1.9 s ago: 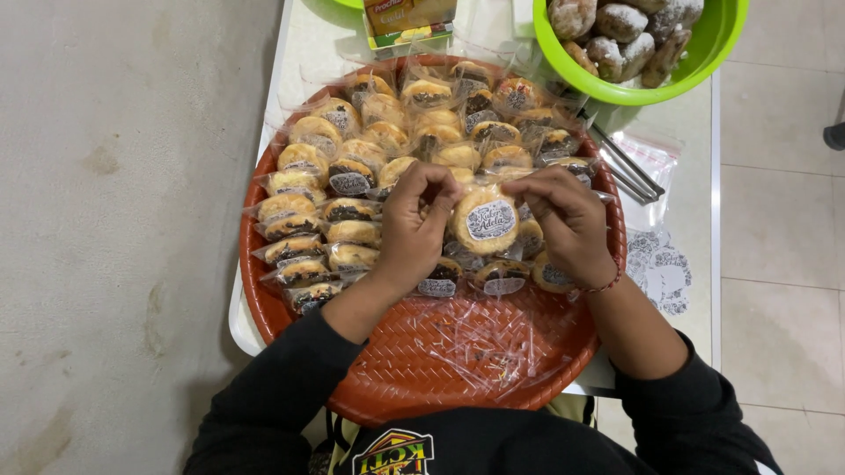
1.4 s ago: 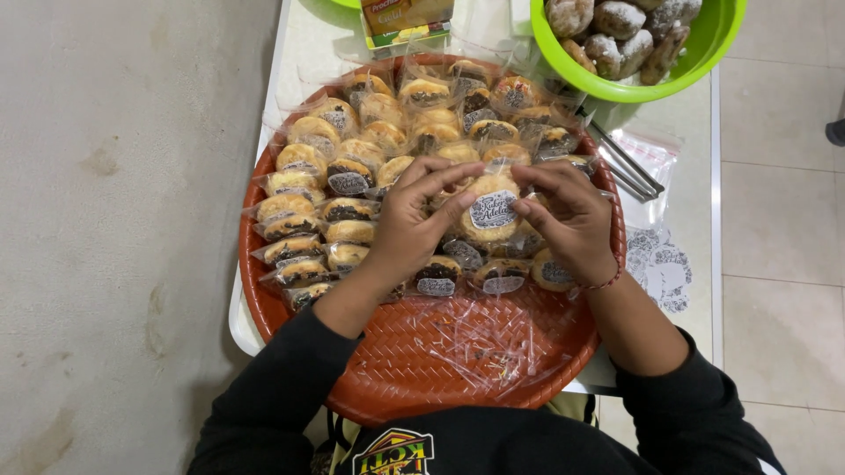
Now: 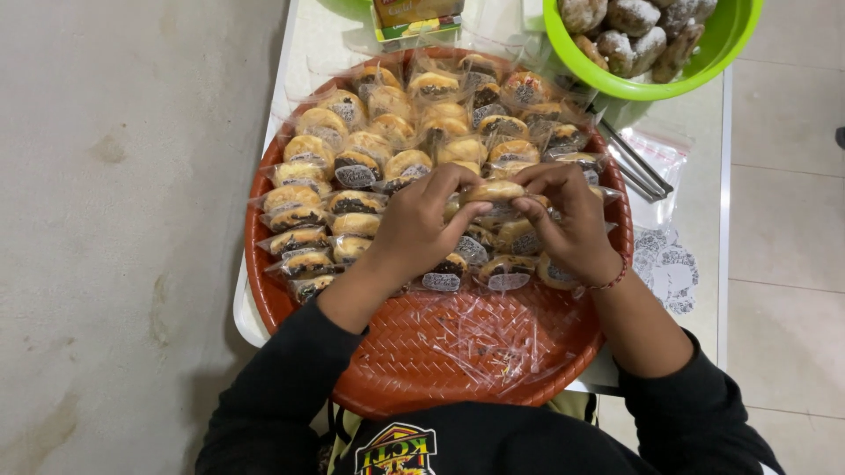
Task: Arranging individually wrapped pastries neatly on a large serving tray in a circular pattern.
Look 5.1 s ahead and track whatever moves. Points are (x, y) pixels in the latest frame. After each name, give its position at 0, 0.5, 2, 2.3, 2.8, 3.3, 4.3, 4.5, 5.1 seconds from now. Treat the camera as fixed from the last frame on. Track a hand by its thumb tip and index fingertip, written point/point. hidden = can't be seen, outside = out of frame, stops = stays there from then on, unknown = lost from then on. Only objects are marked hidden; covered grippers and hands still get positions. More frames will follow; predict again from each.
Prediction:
wrapped plain golden pastry: (492, 193) (494, 199) (336, 185) (343, 177) stops
wrapped chocolate-topped pastry: (357, 169) (357, 169) hidden (353, 156) (352, 146) (479, 211) (471, 190) (467, 190) (485, 185)
left hand: (481, 206)/(475, 188) (456, 213)/(442, 149) (354, 289)/(352, 213) (355, 291)/(358, 205) (350, 222)/(336, 197) (453, 155)/(483, 155) (470, 154)/(486, 149) (462, 149)/(481, 145) (465, 144)/(486, 139)
right hand: (521, 199)/(534, 190) (516, 210)/(513, 190) (359, 200)/(356, 180) (366, 138)/(357, 130) (354, 140)/(363, 144) (519, 173)/(520, 177) (540, 173)/(550, 166) (536, 180)/(531, 157) (529, 165)/(525, 170)

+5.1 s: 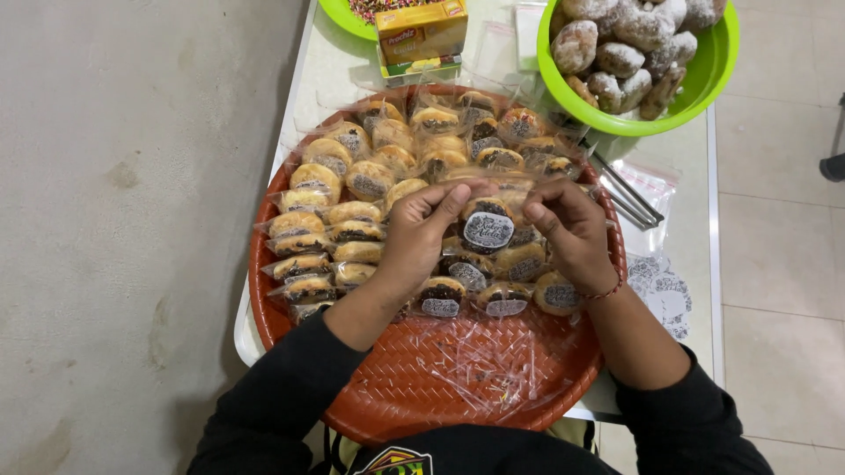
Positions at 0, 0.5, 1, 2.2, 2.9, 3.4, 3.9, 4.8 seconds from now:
wrapped chocolate-topped pastry: (487, 224) (478, 214) (480, 225) (489, 281) (433, 205) (446, 210) (455, 214) (478, 226)
left hand: (468, 185)/(487, 181) (454, 185)/(471, 176) (458, 188)/(478, 186) (496, 251)/(512, 262) (396, 165)/(427, 162) (408, 173)/(436, 167) (426, 179)/(451, 173) (456, 187)/(478, 179)
right hand: (528, 204)/(524, 208) (490, 236)/(503, 240) (533, 221)/(513, 227) (506, 240)/(506, 238) (564, 197)/(560, 202) (500, 293)/(494, 296) (498, 286)/(489, 267) (553, 199)/(524, 196)

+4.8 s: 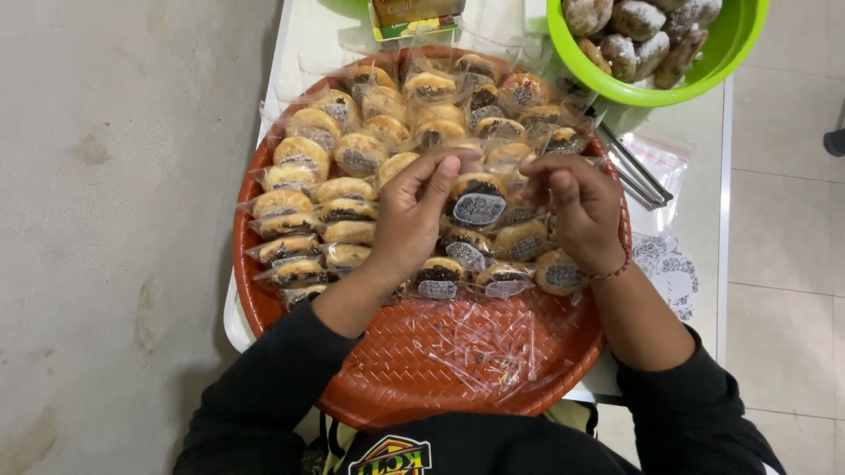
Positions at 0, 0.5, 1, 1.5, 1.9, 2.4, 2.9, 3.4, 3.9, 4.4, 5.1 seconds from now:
wrapped chocolate-topped pastry: (478, 202) (477, 216) (498, 211) (512, 206) (503, 200) (506, 197) (498, 175) (491, 175) (490, 206) (489, 187) (489, 199)
left hand: (454, 159)/(478, 150) (457, 165)/(484, 163) (476, 178)/(467, 181) (481, 186)/(452, 148) (472, 179)/(469, 172) (486, 189)/(487, 153) (489, 192)/(487, 149) (481, 185)/(475, 167) (488, 226)/(470, 204) (480, 191)/(459, 142) (481, 201)/(469, 151)
right hand: (559, 172)/(526, 169) (512, 226)/(491, 192) (517, 196)/(513, 179) (531, 177)/(528, 171) (530, 176)/(521, 170) (537, 173)/(529, 149) (511, 183)/(530, 135) (506, 178)/(516, 157) (498, 217)/(511, 198) (513, 188)/(524, 155) (521, 186)/(529, 144)

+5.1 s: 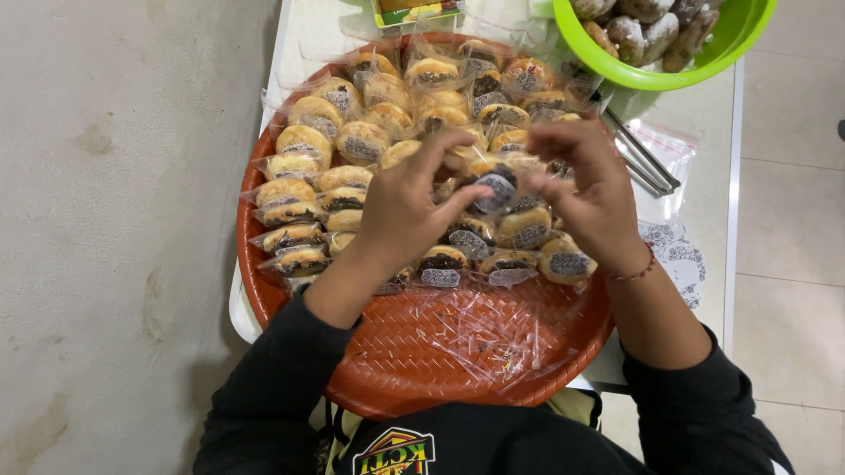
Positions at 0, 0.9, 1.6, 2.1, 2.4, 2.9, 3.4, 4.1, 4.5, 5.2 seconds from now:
wrapped chocolate-topped pastry: (490, 186) (347, 142) (351, 155) stops
left hand: (482, 189)/(469, 137) (429, 257)/(372, 171) (423, 264)/(373, 172) (393, 328)/(387, 263) (377, 293)/(409, 260) (389, 314)/(408, 261) (363, 338)/(356, 291) (447, 324)/(482, 298) (457, 324)/(461, 304) (460, 323)/(473, 312)
right hand: (523, 172)/(531, 130) (347, 159)/(360, 137) (369, 171)/(339, 146) (510, 197)/(521, 164) (517, 196)/(520, 163) (515, 196)/(515, 167) (483, 286)/(488, 244) (482, 253)/(484, 246) (508, 330)/(501, 298) (539, 272)/(535, 250)

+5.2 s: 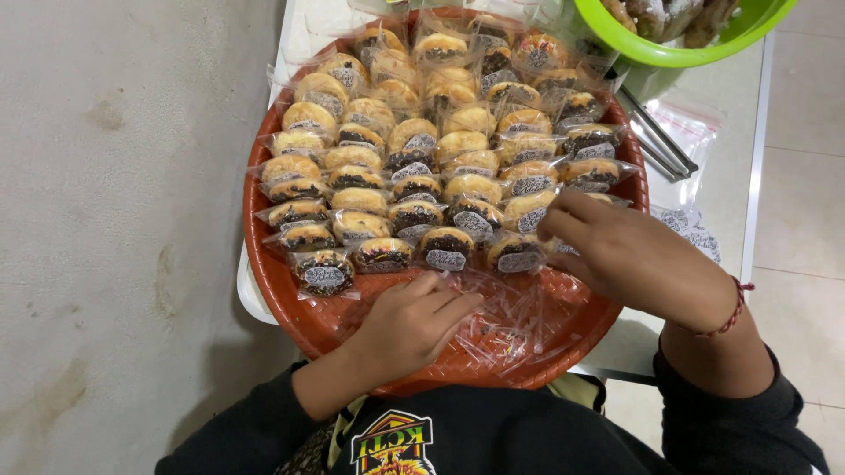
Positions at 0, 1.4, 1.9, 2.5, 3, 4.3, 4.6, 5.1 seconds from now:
wrapped chocolate-topped pastry: (515, 253) (512, 259) (509, 264) (512, 266) (510, 272) (504, 250) stops
left hand: (464, 310)/(478, 300) (465, 303)/(468, 285) (448, 303)/(466, 281) (457, 309)/(460, 311) (466, 310)/(475, 301) (472, 305)/(483, 267) (474, 322)/(472, 303) (465, 303)/(479, 279)
right hand: (547, 261)/(543, 239) (516, 301)/(503, 294) (518, 293)/(513, 280) (530, 278)/(530, 268) (520, 281)/(513, 237) (521, 268)/(522, 237) stops

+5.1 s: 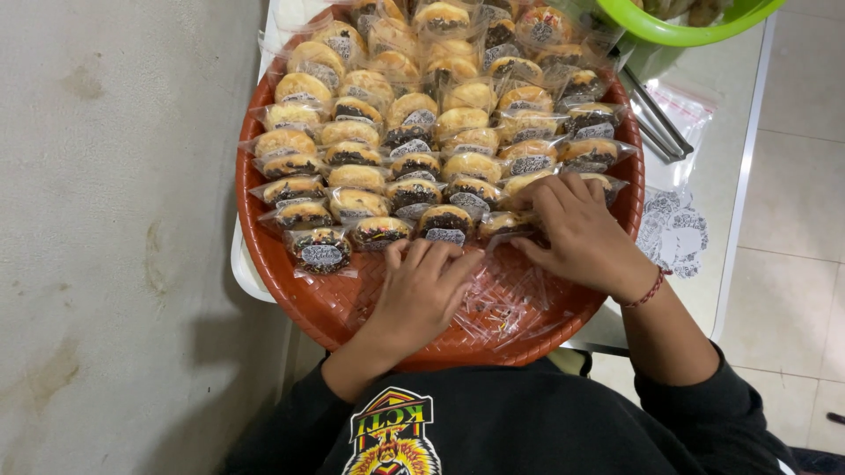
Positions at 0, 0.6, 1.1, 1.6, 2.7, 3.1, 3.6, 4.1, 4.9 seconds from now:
wrapped plain golden pastry: (412, 112) (412, 112) (412, 112) (412, 112) (412, 112) (417, 113) (415, 109) (415, 69) (515, 149)
left hand: (464, 281)/(478, 257) (452, 305)/(466, 301) (436, 292)/(471, 274) (405, 256)/(437, 246) (399, 109)/(400, 80) (412, 91)/(408, 89) (403, 76)/(408, 82) (401, 64)/(407, 61) (476, 142)/(466, 108)
right hand: (517, 245)/(520, 210) (521, 237)/(532, 219) (477, 289)/(477, 275) (498, 274)/(473, 256) (488, 176)/(494, 178) (491, 172)/(497, 172) (492, 169)/(498, 173) (503, 163)/(504, 169) (495, 168)/(550, 105)

